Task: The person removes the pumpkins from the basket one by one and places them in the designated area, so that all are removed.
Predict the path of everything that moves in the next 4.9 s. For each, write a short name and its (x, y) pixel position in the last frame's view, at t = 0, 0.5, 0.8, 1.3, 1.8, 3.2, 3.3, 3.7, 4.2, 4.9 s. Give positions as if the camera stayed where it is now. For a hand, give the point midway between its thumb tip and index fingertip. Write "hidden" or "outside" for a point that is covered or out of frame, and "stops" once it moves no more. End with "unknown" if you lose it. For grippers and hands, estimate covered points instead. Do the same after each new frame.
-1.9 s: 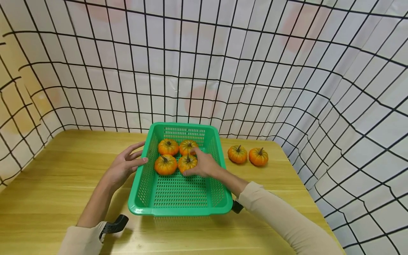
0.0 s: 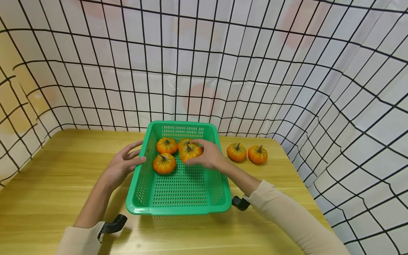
small orange pumpkin: (191, 154) (198, 149) (203, 145) (220, 141) (232, 146) (240, 169) stops
right hand: (191, 152) (198, 146) (205, 142) (222, 138) (235, 143) (242, 166) stops

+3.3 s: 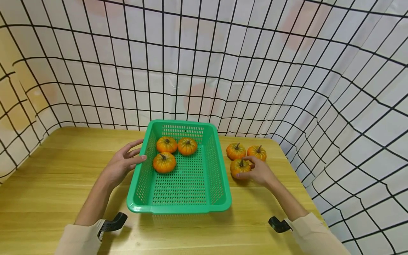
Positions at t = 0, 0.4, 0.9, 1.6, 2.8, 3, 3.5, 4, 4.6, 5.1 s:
right hand: (242, 166) (242, 167) (242, 167) (242, 167) (246, 156) (245, 153) (239, 145) (230, 137) (217, 133) (203, 132)

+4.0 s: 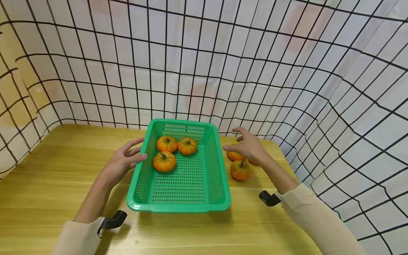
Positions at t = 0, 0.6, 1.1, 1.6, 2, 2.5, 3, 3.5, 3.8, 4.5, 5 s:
right hand: (231, 138) (218, 133) (204, 132) (191, 134) (183, 137) (173, 141) (169, 148) (167, 152) (167, 155) (167, 157) (167, 159)

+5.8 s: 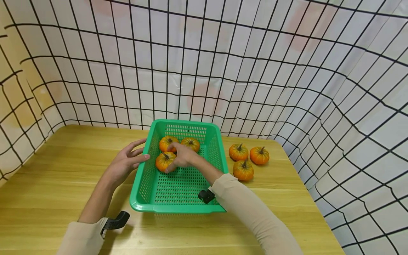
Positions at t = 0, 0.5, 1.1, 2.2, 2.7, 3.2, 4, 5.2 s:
small orange pumpkin: (166, 162) (166, 162) (166, 162) (166, 162) (166, 159) (167, 154) (178, 144) (207, 142)
right hand: (169, 160) (169, 160) (169, 160) (167, 159) (169, 156) (170, 151) (179, 142) (209, 140)

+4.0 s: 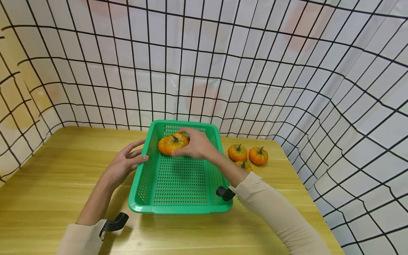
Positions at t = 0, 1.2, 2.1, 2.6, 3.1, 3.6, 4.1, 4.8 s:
small orange pumpkin: (177, 145) (206, 142) (226, 145) (237, 147) (247, 148) (257, 150) (263, 158) (263, 167)
right hand: (178, 143) (207, 140) (229, 143) (240, 144) (250, 144) (259, 147) (266, 155) (266, 165)

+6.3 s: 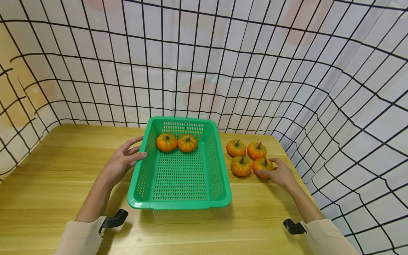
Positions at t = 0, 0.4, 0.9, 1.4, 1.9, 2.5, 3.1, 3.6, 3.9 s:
right hand: (265, 164) (265, 164) (266, 164) (266, 165) (265, 165) (267, 163) (270, 152) (263, 144) (256, 140)

